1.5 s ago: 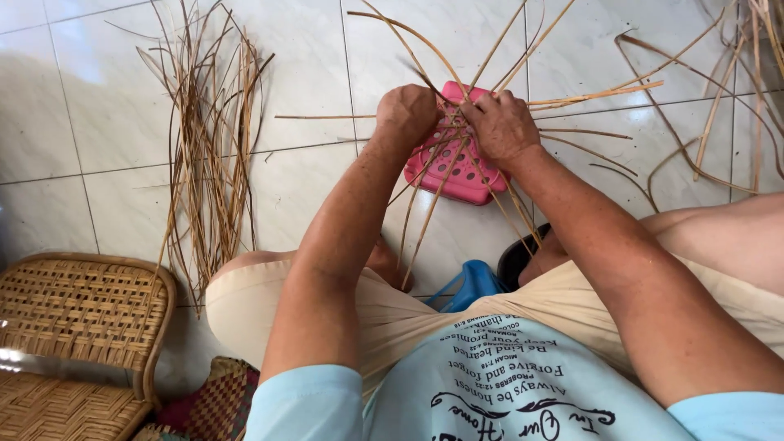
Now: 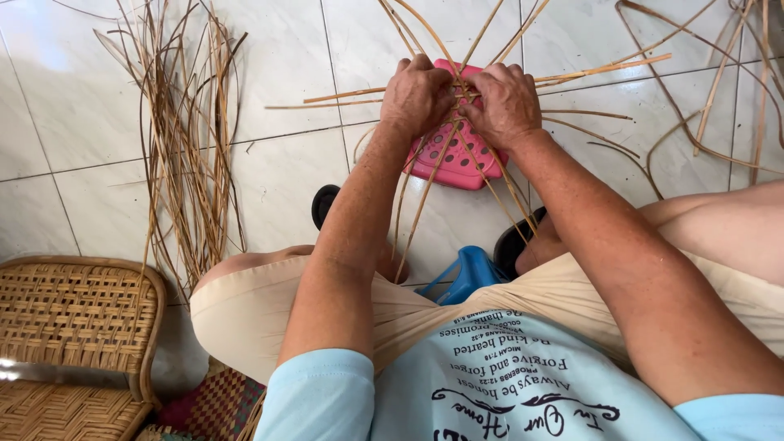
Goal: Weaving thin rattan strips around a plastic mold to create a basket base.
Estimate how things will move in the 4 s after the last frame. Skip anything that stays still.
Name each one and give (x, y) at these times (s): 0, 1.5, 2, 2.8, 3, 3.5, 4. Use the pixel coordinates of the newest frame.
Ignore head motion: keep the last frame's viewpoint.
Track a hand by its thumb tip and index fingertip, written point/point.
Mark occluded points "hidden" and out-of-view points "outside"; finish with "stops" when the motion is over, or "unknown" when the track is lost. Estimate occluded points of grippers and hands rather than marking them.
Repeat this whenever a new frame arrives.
left hand: (452, 92)/(450, 85) (443, 68)/(446, 63) (473, 56)/(467, 19) (474, 65)/(454, 37) (473, 73)/(417, 2) (452, 102)/(454, 81) (458, 105)/(455, 82)
right hand: (460, 109)/(466, 79) (466, 118)/(453, 83) (471, 119)/(458, 103) (467, 115)/(456, 93) (466, 119)/(455, 94) (473, 94)/(469, 75) (475, 99)/(463, 78)

